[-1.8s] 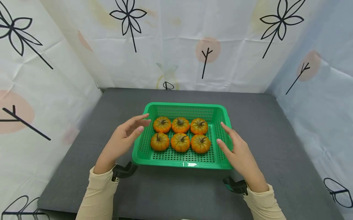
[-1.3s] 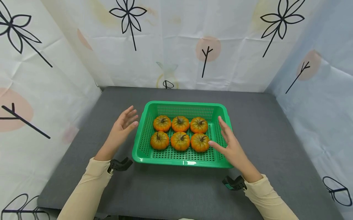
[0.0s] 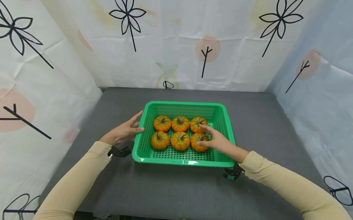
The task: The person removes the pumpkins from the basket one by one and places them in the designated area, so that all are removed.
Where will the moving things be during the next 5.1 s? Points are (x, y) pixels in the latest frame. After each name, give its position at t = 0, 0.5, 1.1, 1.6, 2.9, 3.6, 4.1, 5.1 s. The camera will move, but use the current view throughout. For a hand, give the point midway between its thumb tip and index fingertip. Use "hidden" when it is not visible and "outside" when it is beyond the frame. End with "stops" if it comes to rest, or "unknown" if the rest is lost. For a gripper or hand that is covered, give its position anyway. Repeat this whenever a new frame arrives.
small orange pumpkin: (200, 142) (200, 142) (200, 142) (199, 144) (198, 151) (199, 146) (207, 138) (235, 112)
right hand: (198, 134) (197, 138) (197, 140) (197, 141) (195, 151) (197, 145) (205, 136) (236, 109)

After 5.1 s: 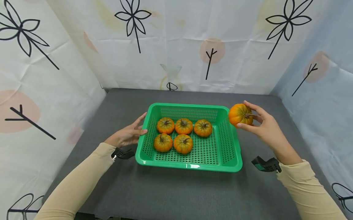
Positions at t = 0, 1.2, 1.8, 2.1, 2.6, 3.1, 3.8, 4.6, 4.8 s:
small orange pumpkin: (240, 116) (245, 125) stops
right hand: (241, 113) (245, 121) stops

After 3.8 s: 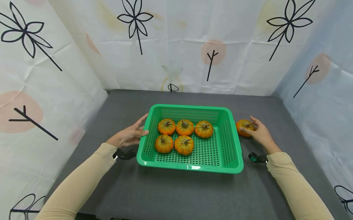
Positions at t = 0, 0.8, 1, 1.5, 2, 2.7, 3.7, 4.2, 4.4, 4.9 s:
right hand: (246, 121) (257, 110) (253, 108) (228, 111) (205, 116) (186, 129) (180, 141) (180, 145) (180, 146) (181, 148)

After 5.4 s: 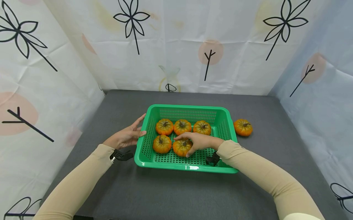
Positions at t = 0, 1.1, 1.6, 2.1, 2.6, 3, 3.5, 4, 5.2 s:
small orange pumpkin: (183, 147) (183, 139) (186, 130) (198, 120) (220, 113) (241, 109) (257, 113) (262, 121) (263, 130)
right hand: (179, 149) (178, 139) (183, 131) (195, 121) (218, 113) (239, 108) (256, 110) (262, 117) (262, 126)

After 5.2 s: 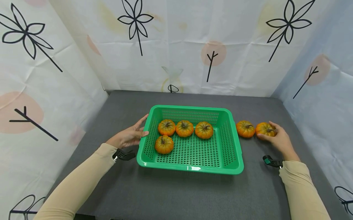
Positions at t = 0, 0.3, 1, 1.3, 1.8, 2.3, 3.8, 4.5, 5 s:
right hand: (264, 127) (264, 128) (264, 128) (264, 127) (266, 125) (269, 116) (213, 110) (183, 115) (171, 125)

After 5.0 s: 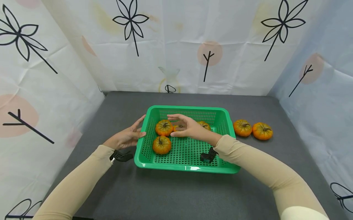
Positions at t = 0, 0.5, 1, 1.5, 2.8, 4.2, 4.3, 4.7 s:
small orange pumpkin: (162, 145) (162, 145) (162, 145) (162, 145) (163, 149) (166, 137) (167, 136) (170, 133)
right hand: (168, 125) (163, 135) (162, 139) (161, 143) (161, 148) (164, 136) (165, 136) (168, 133)

